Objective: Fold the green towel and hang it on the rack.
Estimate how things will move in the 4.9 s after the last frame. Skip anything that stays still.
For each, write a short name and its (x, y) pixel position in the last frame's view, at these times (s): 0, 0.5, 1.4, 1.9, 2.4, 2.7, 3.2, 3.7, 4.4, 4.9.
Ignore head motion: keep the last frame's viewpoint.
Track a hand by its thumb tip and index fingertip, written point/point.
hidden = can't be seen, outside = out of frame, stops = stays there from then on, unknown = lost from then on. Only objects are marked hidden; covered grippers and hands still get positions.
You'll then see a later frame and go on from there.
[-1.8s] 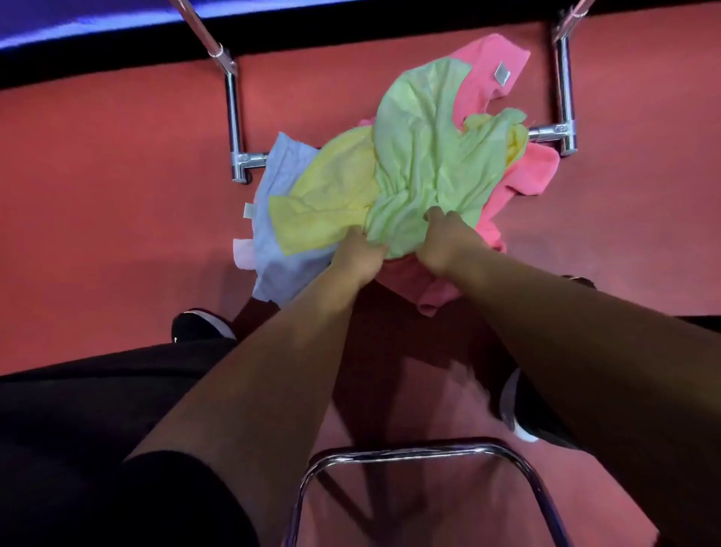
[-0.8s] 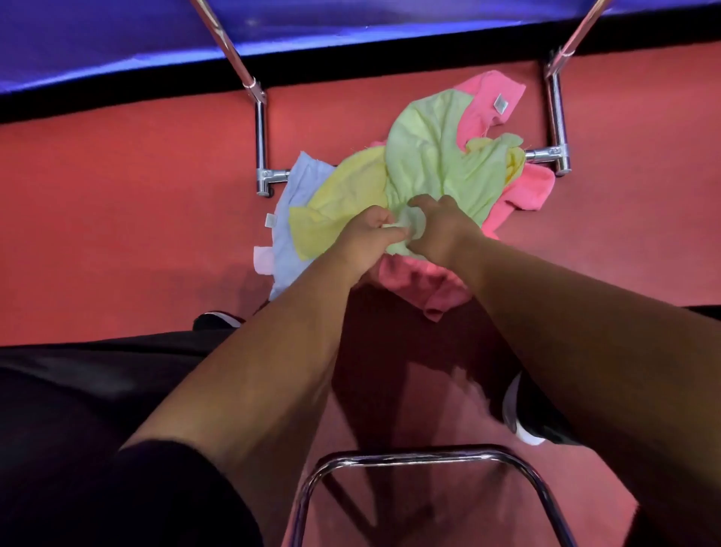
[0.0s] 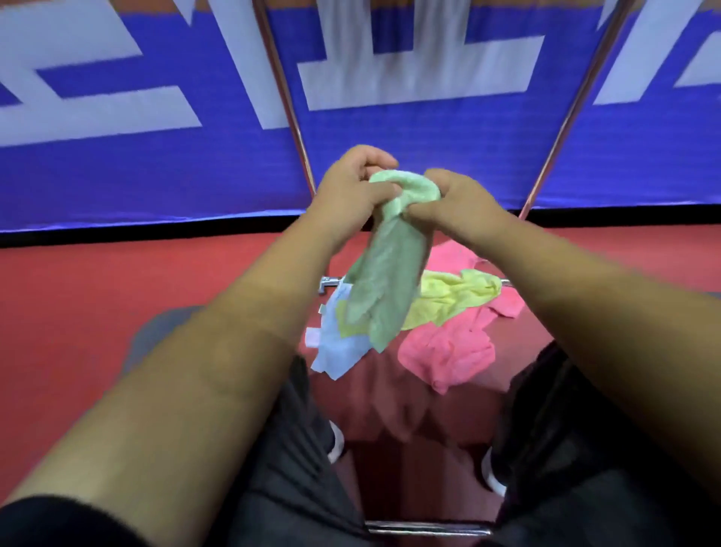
light green towel: (389, 265) (401, 276) (413, 245) (410, 261) (412, 253) (397, 255) (406, 265) (417, 242) (406, 265) (409, 253)
left hand: (394, 198)/(393, 173) (383, 217)/(375, 212) (402, 195)/(396, 200) (412, 195)/(402, 198) (388, 184)/(396, 183) (392, 181)/(391, 168) (403, 185)/(390, 173) (389, 222)/(379, 221) (402, 210)/(404, 198) (402, 220)/(390, 213)
right hand: (408, 214)/(424, 210) (412, 189)/(422, 190) (439, 164)/(444, 167) (425, 194)/(432, 200) (427, 200)/(428, 201) (415, 208)/(418, 210) (407, 188)/(408, 187) (455, 142)/(451, 149) (410, 196)/(412, 199) (421, 176)/(424, 179)

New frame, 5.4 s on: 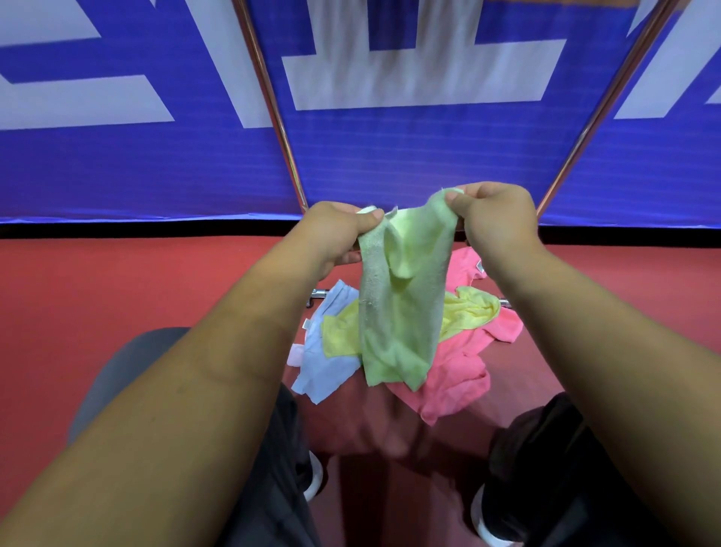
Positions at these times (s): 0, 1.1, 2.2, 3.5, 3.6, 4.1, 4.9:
light green towel: (402, 291) (393, 308) (388, 297) (402, 283) (410, 279) (436, 219) (420, 268)
left hand: (380, 215)/(372, 221) (389, 236)/(394, 228) (386, 204)/(394, 210) (338, 179)/(358, 174) (329, 164)/(351, 165) outside outside
right hand: (448, 194)/(445, 206) (412, 225)/(394, 220) (431, 221)/(409, 186) (476, 197)/(472, 191) (498, 181)/(490, 163) outside outside

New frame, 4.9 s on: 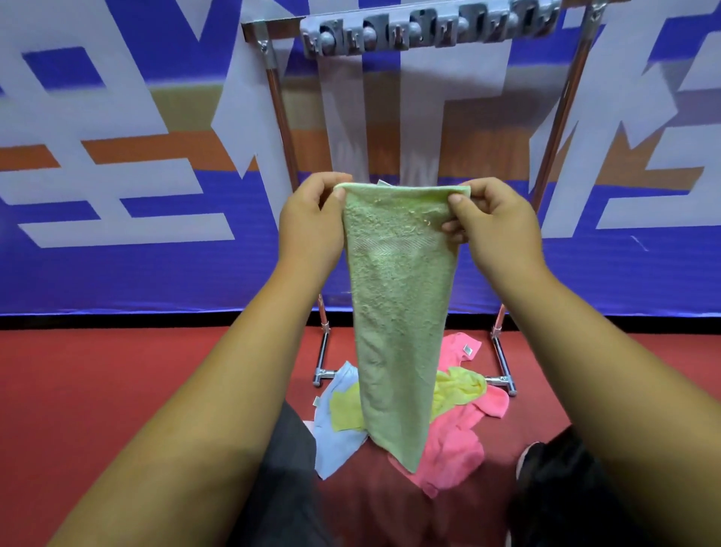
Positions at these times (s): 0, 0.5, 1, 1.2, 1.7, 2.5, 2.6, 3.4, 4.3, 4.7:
light green towel: (399, 316) (404, 299) (400, 290) (400, 287) (401, 287) (408, 299) (408, 296) (401, 311) stops
left hand: (338, 193)/(352, 184) (354, 226)/(361, 216) (356, 230)/(359, 220) (360, 224)/(359, 214) (361, 222)/(363, 212) (370, 247)/(371, 241) (371, 247)/(373, 238) (364, 265)/(365, 261) (396, 247)/(398, 238) (393, 253)/(404, 238)
right hand: (454, 197)/(450, 199) (449, 232)/(448, 243) (438, 228)/(437, 231) (439, 224)/(435, 225) (444, 223)/(439, 229) (444, 238)/(445, 251) (444, 236)/(445, 249) (428, 256)/(436, 261) (412, 243)/(400, 242) (403, 259)/(400, 238)

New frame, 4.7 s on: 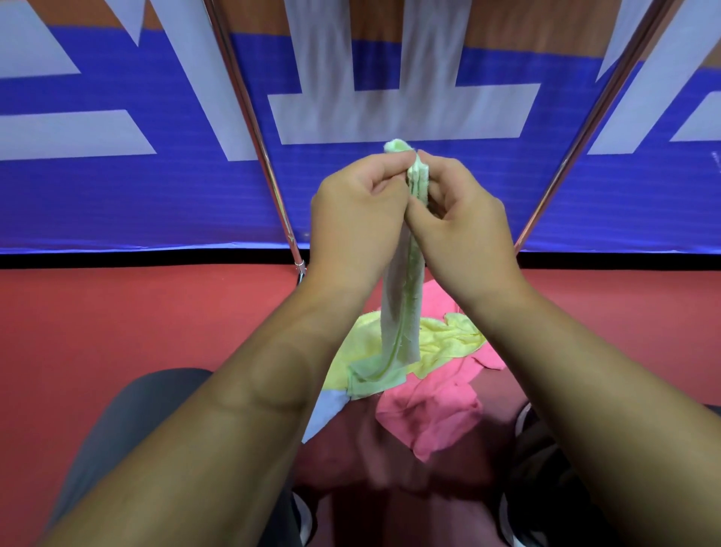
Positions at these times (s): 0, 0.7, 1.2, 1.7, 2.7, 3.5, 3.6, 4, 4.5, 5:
light green towel: (402, 288) (396, 267) (399, 267) (402, 263) (405, 261) (412, 258) (411, 248) (445, 207) (456, 238) (394, 243)
left hand: (396, 188)/(417, 160) (381, 181)/(379, 163) (379, 173)/(379, 164) (393, 174)/(398, 161) (402, 165)/(421, 156) (396, 154)/(409, 153) (396, 130)/(407, 129) outside/(439, 14) (434, 22)/(450, 40) (339, 64)/(365, 85)
right hand: (413, 200)/(409, 161) (439, 163)/(421, 157) (435, 170)/(419, 164) (441, 162)/(423, 152) (440, 169)/(431, 137) (441, 157)/(433, 158) (446, 138)/(439, 138) (518, 1)/(512, 16) (537, 33)/(512, 63) (412, 190)/(404, 217)

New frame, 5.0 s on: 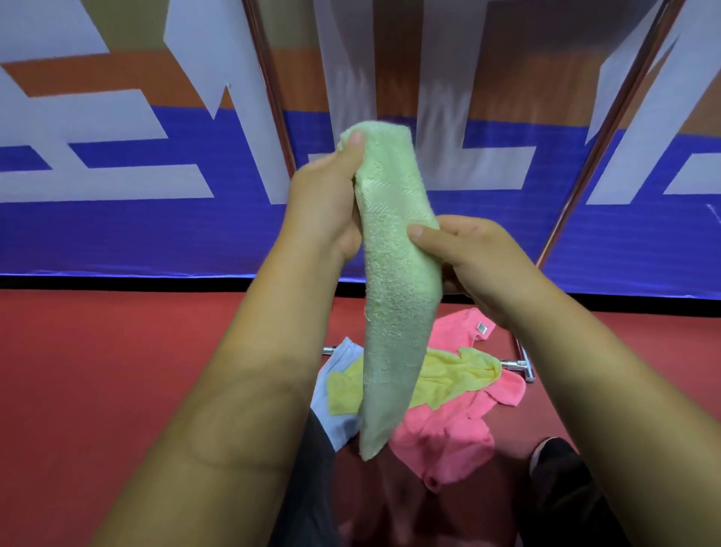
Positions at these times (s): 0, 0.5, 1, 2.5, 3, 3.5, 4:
light green towel: (401, 271) (432, 295) (454, 309) (426, 286) (425, 296) (425, 286) (398, 307)
left hand: (364, 145)/(382, 158) (406, 230)/(430, 267) (434, 265)/(442, 260) (420, 260)/(423, 263) (416, 269)/(402, 255) (417, 259)/(402, 270) (396, 224)/(399, 243)
right hand: (415, 231)/(410, 251) (446, 215)/(444, 231) (490, 208)/(482, 232) (464, 219)/(453, 216) (436, 244)/(433, 233) (445, 240)/(439, 223) (421, 247)/(418, 217)

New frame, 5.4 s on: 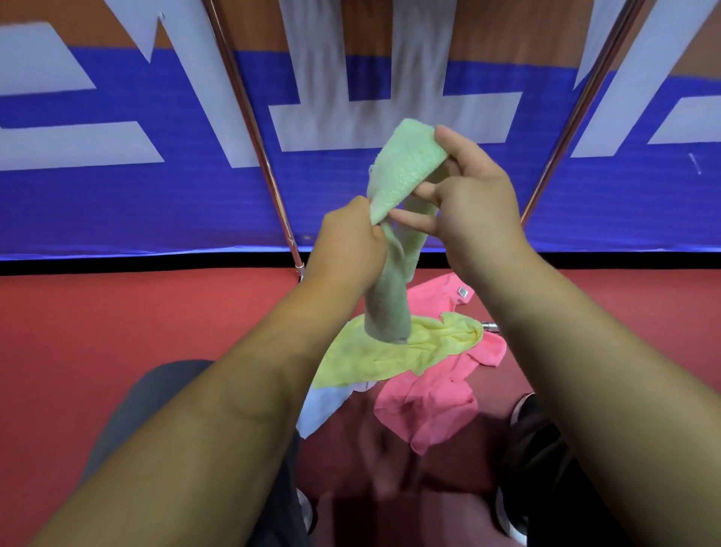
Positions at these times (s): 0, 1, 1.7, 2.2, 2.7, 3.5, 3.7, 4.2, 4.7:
light green towel: (394, 226) (374, 238) outside outside outside outside outside outside outside
left hand: (365, 223)/(367, 224) (341, 191)/(343, 187) outside outside outside outside outside (282, 91)/(276, 80) (263, 114)/(263, 114)
right hand: (436, 205)/(435, 138) (406, 206)/(416, 203) outside outside outside outside outside (300, 61)/(308, 56) (322, 111)/(321, 115)

